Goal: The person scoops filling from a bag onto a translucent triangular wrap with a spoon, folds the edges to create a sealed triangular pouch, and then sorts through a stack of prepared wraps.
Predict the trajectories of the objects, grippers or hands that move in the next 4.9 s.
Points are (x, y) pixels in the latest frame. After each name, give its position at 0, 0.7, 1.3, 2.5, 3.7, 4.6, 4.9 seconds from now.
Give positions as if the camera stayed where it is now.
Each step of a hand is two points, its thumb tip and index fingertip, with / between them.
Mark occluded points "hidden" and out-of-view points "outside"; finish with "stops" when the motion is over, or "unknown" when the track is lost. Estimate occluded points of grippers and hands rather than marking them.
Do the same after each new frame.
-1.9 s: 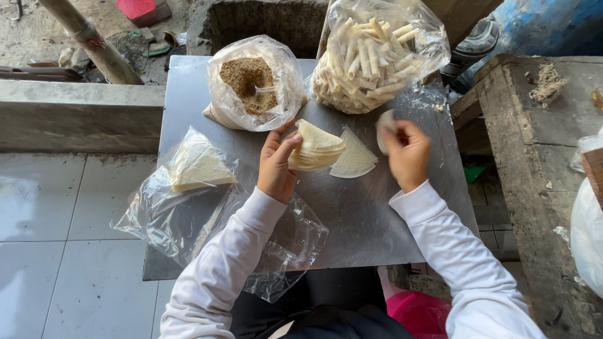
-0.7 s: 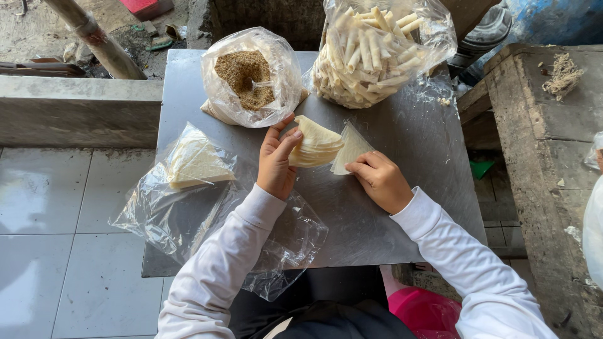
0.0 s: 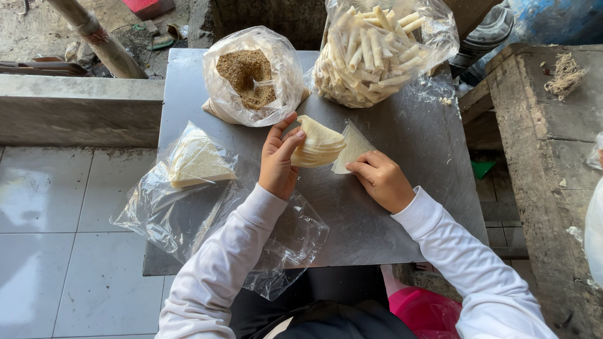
stack of triangular wrappers: (318, 144) (338, 157) (338, 159) (311, 138) (319, 143) (319, 137) (315, 134)
translucent triangular wrapper: (352, 153) (359, 142) hidden hidden hidden hidden hidden
translucent triangular wrapper: hidden hidden hidden hidden hidden (394, 135) (353, 164)
left hand: (300, 134)/(294, 115) (332, 158)/(327, 132) (344, 167)/(327, 130) (306, 139)/(288, 116) (316, 144)/(298, 117) (312, 143)/(299, 118) (306, 138)/(292, 116)
right hand: (356, 172)/(349, 165) (351, 167)/(357, 156) (368, 151)/(362, 151) (359, 172)/(353, 166) (347, 185)/(351, 167) (411, 129)/(408, 126) (367, 166)/(362, 162)

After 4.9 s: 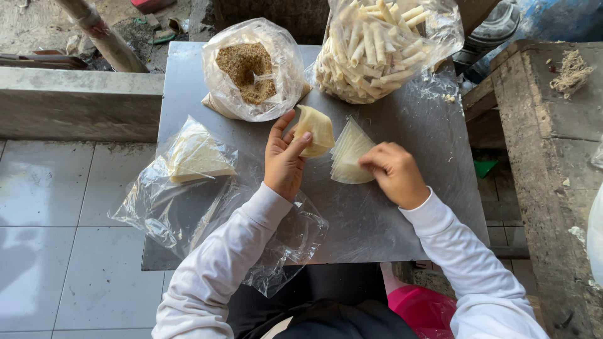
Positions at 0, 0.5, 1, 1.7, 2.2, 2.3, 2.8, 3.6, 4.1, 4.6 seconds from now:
stack of triangular wrappers: (316, 131) (316, 133) (326, 140) (328, 141) (313, 131) (314, 132) (317, 133) (342, 160) (343, 163) (316, 136)
translucent triangular wrapper: hidden hidden hidden (379, 139) (349, 169) (349, 169) (349, 172) (348, 185) stops
left hand: (306, 136)/(293, 113) (308, 138)/(294, 114) (317, 147)/(308, 119) (320, 149)/(310, 119) (304, 137)/(293, 113) (305, 137)/(294, 113) (308, 140)/(296, 114) (344, 172)/(333, 133) (339, 167)/(332, 134) (305, 137)/(296, 115)
right hand: (367, 164)/(362, 161) (361, 184)/(354, 178) (351, 180)/(361, 158) (399, 136)/(395, 127) (365, 181)/(354, 176) (365, 184)/(355, 180) (363, 191)/(354, 188) (355, 173)/(361, 163) (354, 177)/(360, 169) (373, 159)/(373, 154)

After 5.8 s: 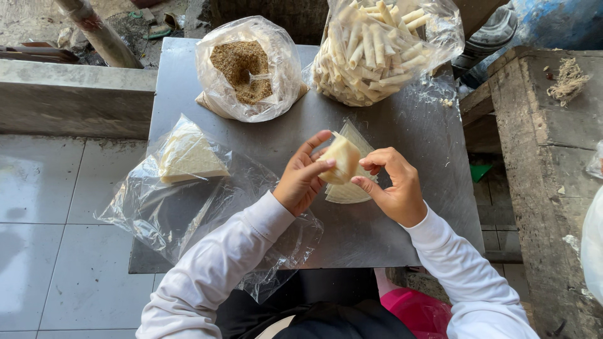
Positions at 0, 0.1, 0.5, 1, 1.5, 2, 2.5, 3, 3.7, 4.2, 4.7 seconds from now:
stack of triangular wrappers: (340, 159) (344, 162) (342, 160) (341, 162) (339, 163) (311, 140) (316, 143) (324, 149) (334, 156) (314, 141) (318, 143)
translucent triangular wrapper: hidden hidden hidden hidden (362, 158) (345, 182) (344, 184) (347, 190) (347, 190) hidden hidden
translucent triangular wrapper: hidden hidden hidden hidden hidden hidden hidden hidden (372, 147) (346, 189) (345, 192)
left hand: (331, 162)/(327, 133) (339, 173)/(334, 137) (342, 173)/(334, 136) (340, 168)/(333, 138) (337, 164)/(326, 133) (307, 141)/(294, 117) (312, 144)/(300, 119) (322, 155)/(311, 125) (328, 158)/(317, 129) (309, 141)/(295, 117) (313, 146)/(301, 120)
right hand: (352, 181)/(365, 163) (352, 181)/(362, 164) (351, 182)/(361, 165) (354, 174)/(360, 166) (373, 158)/(369, 157) (363, 190)/(351, 184) (356, 202)/(347, 199) (349, 195)/(359, 178) (380, 152)/(381, 147) (354, 204)/(355, 198) (350, 212)/(352, 205)

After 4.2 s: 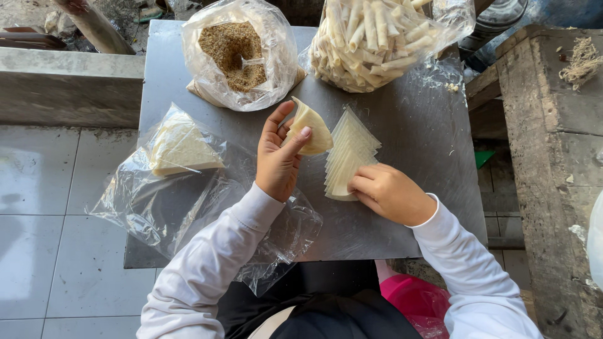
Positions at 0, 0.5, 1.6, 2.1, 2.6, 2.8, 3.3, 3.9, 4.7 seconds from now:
stack of triangular wrappers: (311, 130) (315, 133) (339, 153) (307, 124) (308, 127) (309, 128) (311, 130) (339, 159) (320, 128)
translucent triangular wrapper: hidden hidden hidden (359, 158) (344, 186) (344, 187) (343, 189) (346, 198) (346, 198)
left hand: (306, 131)/(291, 104) (310, 135)/(298, 108) (337, 160)/(329, 124) (298, 127)/(287, 102) (300, 130)/(289, 104) (301, 131)/(290, 105) (303, 132)/(293, 106) (339, 164)/(334, 129) (313, 129)/(304, 101)
right hand: (354, 195)/(354, 189) (350, 204)/(351, 196) (356, 167)/(357, 159) (368, 165)/(368, 160) (356, 208)/(355, 202) (356, 208)/(356, 202) (356, 210)/(356, 204) (345, 180)/(359, 157) (371, 187)/(367, 180)

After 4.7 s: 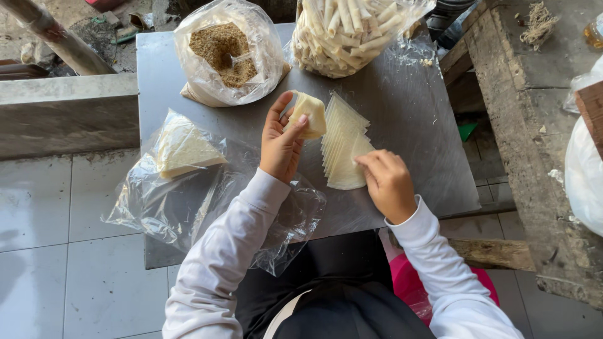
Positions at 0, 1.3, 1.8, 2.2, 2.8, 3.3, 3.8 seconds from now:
stack of triangular wrappers: (309, 116) (332, 142) (334, 140) (306, 120) (310, 123) (311, 122) (316, 128)
translucent triangular wrapper: (360, 153) (341, 185) (341, 185) (341, 185) hidden hidden hidden
translucent triangular wrapper: hidden hidden (371, 142) (353, 158) (343, 177) (342, 175) (340, 184)
left hand: (303, 118)/(290, 94) (333, 149)/(331, 114) (323, 133)/(317, 106) (295, 117)/(286, 93) (300, 119)/(291, 95) (301, 119)/(292, 94) (310, 128)/(302, 101)
right hand: (364, 163)/(359, 157) (341, 154)/(349, 144) (387, 142)/(384, 137) (364, 170)/(361, 164) (345, 192)/(341, 186) (343, 194)/(339, 188) (335, 197)/(348, 176)

